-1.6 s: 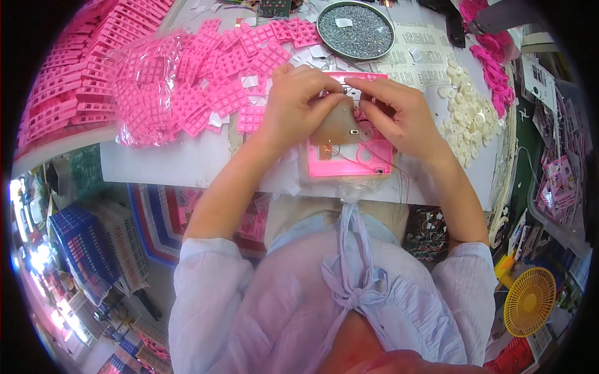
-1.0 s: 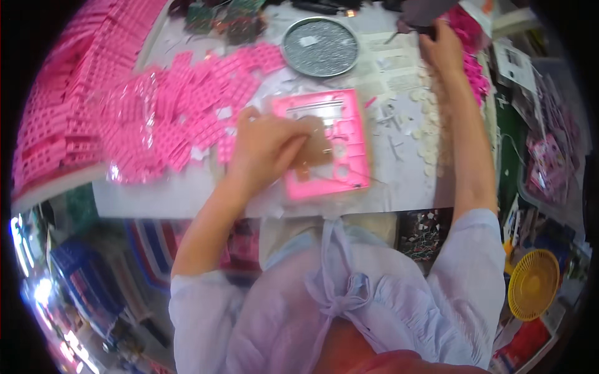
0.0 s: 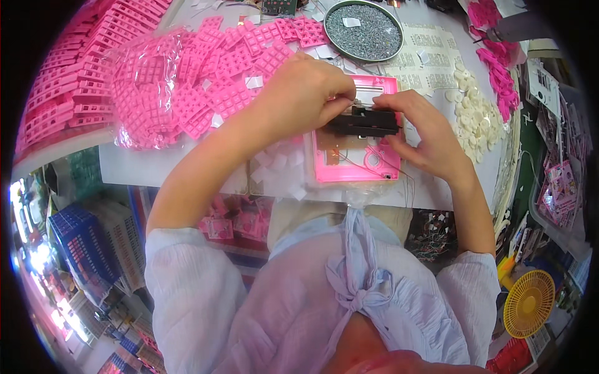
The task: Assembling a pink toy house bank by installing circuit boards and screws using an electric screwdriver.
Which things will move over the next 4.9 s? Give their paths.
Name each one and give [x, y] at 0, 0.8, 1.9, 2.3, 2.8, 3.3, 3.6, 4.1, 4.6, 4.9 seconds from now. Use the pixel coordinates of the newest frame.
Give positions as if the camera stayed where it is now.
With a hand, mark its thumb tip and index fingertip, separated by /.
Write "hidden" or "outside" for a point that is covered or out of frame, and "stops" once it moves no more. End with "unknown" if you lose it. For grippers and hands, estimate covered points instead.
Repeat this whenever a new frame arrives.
black plastic motor module: [363, 122] [351, 123] [350, 126] [352, 121] [356, 120] [351, 121] [344, 124] [343, 124] [358, 119] [358, 119]
gray electric screwdriver: [521, 26] [521, 26] [521, 26] [521, 26] [521, 26] [521, 26] [521, 26] [521, 26] [471, 11] [460, 15]
left hand: [342, 105]/[344, 99] [335, 112]/[339, 104] [334, 112]/[338, 104] [330, 107]/[333, 101] [333, 113]/[340, 105] [339, 119]/[347, 110] [349, 109]/[343, 103] [349, 109]/[348, 100] [359, 38]/[354, 37] [360, 33]/[353, 32]
right hand: [392, 136]/[378, 100] [376, 141]/[363, 104] [371, 139]/[365, 105] [366, 138]/[367, 103] [366, 138]/[365, 96] [369, 132]/[363, 114] [374, 135]/[367, 115] [375, 141]/[369, 120] unknown

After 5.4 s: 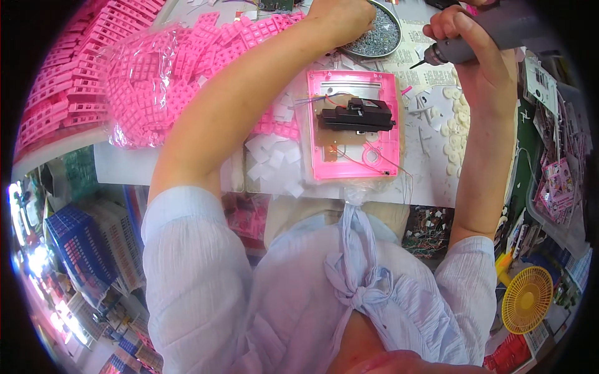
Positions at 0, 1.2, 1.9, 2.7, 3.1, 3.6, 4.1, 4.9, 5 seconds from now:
black plastic motor module: [357, 116] [355, 117] [350, 121] [346, 124] [359, 118] [356, 84] [351, 85] [359, 86] [359, 86]
gray electric screwdriver: [499, 31] [512, 124] [482, 130] [475, 155] hidden hidden hidden [491, 27] [486, 4]
left hand: [363, 23]/[352, 22] [342, 127]/[337, 102] [339, 140]/[340, 115] [339, 148]/[339, 126] [342, 141]/[342, 120] [338, 127]/[325, 84] [340, 127]/[336, 87] [357, 31]/[351, 33] [363, 36]/[357, 37]
right hand: [465, 21]/outside [456, 132]/[440, 67] [384, 126]/[389, 81] [348, 137]/[358, 105] [380, 151]/[370, 53] [370, 72]/[378, 75] [376, 99]/[373, 80] [449, 25]/outside [456, 11]/outside

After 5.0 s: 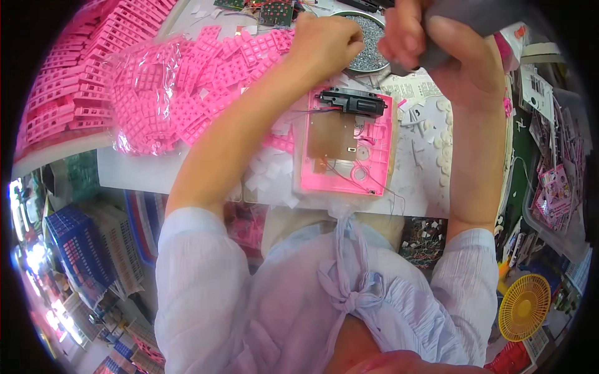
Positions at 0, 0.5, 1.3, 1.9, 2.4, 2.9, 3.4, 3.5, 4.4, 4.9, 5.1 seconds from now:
pink toy bank panel with circuit board: [346, 140] [346, 140] [349, 152] [179, 255] hidden hidden hidden hidden hidden hidden hidden
black plastic motor module: [353, 102] [353, 102] [365, 108] [164, 235] hidden hidden hidden hidden hidden hidden hidden
gray electric screwdriver: [475, 19] [525, 119] [457, 56] hidden hidden outside stops
magenta round knob: hidden hidden hidden [490, 77] [393, 131] [364, 150] stops
pink toy bank panel: hidden hidden hidden hidden hidden hidden hidden hidden hidden [321, 113] [352, 134]
Hello Kitty printed card: hidden hidden hidden hidden hidden hidden hidden hidden [541, 104] [558, 125] [406, 169]
left hand: [361, 52]/[356, 52] [374, 131]/[373, 124] [360, 118]/[365, 92] [167, 250]/[160, 221] [356, 164]/[358, 148] [349, 197]/[359, 165] unknown
right hand: [443, 29]/outside [479, 124]/[463, 44] [366, 76]/[371, 60] [487, 75]/[490, 63] [410, 124]/[407, 105] [373, 144]/[380, 137] [401, 149]/[404, 132] [415, 151]/[417, 135] [536, 131]/[544, 122] [558, 153]/[561, 143] [452, 176]/[452, 156]

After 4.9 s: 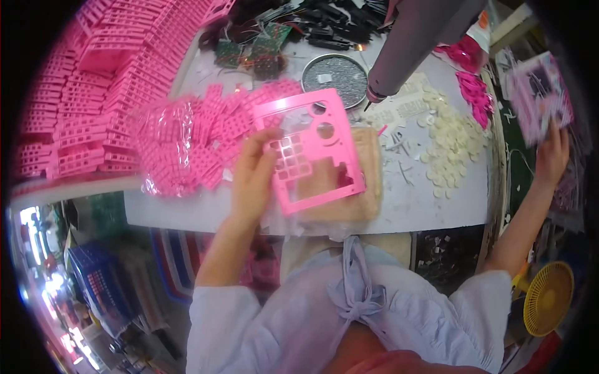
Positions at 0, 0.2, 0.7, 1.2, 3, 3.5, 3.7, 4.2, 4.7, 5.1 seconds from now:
pink toy bank panel: [309, 151] [334, 164] [330, 149] [332, 156] [325, 160] [304, 149] [304, 150] [315, 143] [338, 131] [337, 120]
Hello Kitty printed card: [540, 96] [389, 186] [316, 159] [320, 166] [323, 176] [306, 164] [305, 161] [312, 151] [335, 138] [337, 131]
left hand: [272, 149]/[281, 133] [300, 163]/[309, 150] [286, 173]/[266, 143] [315, 184]/[274, 139] [294, 175]/[277, 147] [248, 143]/[263, 135] [243, 141]/[261, 139] [254, 149]/[279, 143] [282, 150]/[297, 167] [270, 115]/[278, 105]
right hand: [547, 125]/[548, 114] [432, 182]/[430, 164] [355, 176]/[354, 136] [348, 187]/[354, 132] [348, 187]/[339, 139] [353, 209]/[347, 161] [349, 201]/[346, 162] [353, 198]/[352, 159] [369, 184]/[368, 148] [375, 175]/[367, 141]

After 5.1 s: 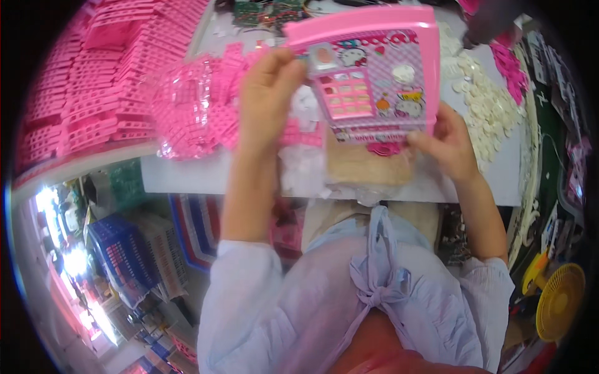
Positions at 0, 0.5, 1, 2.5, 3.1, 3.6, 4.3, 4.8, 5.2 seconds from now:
gray electric screwdriver: [492, 21] [492, 21] [492, 21] [492, 21] [492, 21] [492, 21] [472, 60] [467, 112] [471, 128]
pink toy bank panel: [369, 75] [370, 129] [369, 130] [365, 130] [362, 130] [363, 131] [369, 125] stops
small white plastic disc: hidden hidden hidden [405, 131] [395, 136] [387, 140] hidden hidden hidden
left hand: [293, 67]/[302, 57] [310, 157]/[331, 138] [349, 157]/[354, 135] [374, 181]/[375, 152] [376, 181]/[377, 154] [369, 47]/[361, 47] [384, 130]/[386, 125] [388, 145]/[384, 143] [386, 150]/[382, 143]
right hand: [409, 137]/[400, 101] [403, 142]/[391, 103] [393, 137]/[384, 102] [415, 126]/[415, 119] [393, 136]/[394, 124] [394, 136]/[398, 122] [471, 72]/[432, 35] [438, 130]/[418, 89] [429, 143]/[424, 101]

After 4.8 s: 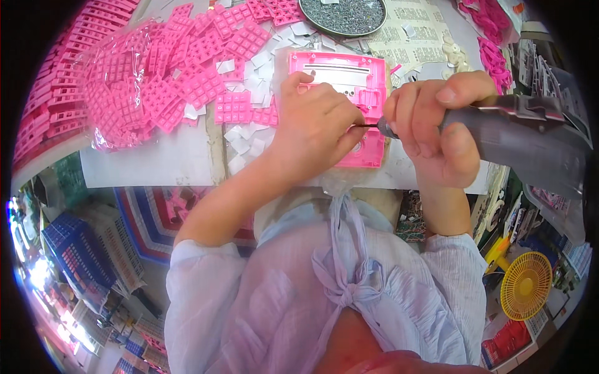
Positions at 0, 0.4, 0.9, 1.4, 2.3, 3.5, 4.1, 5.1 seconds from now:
gray electric screwdriver: [522, 142] [516, 157] [466, 150] [542, 82] [501, 10] stops
pink button keypad: hidden hidden hidden hidden [371, 171] [372, 207] [345, 144] hidden
left hand: [359, 128]/[356, 125] [357, 133]/[354, 125] [342, 139]/[345, 133] [295, 54]/[299, 44] [282, 118]/[296, 120] [217, 49]/[200, 27] [317, 172]/[311, 168] [246, 62]/[243, 51]
right hand: [461, 138]/[444, 80] [445, 151]/[444, 95] [364, 120]/[381, 106] [507, 71]/[488, 18] [381, 135]/[375, 116] [381, 207]/[376, 194] [339, 142]/[335, 114] [320, 180]/[306, 108]

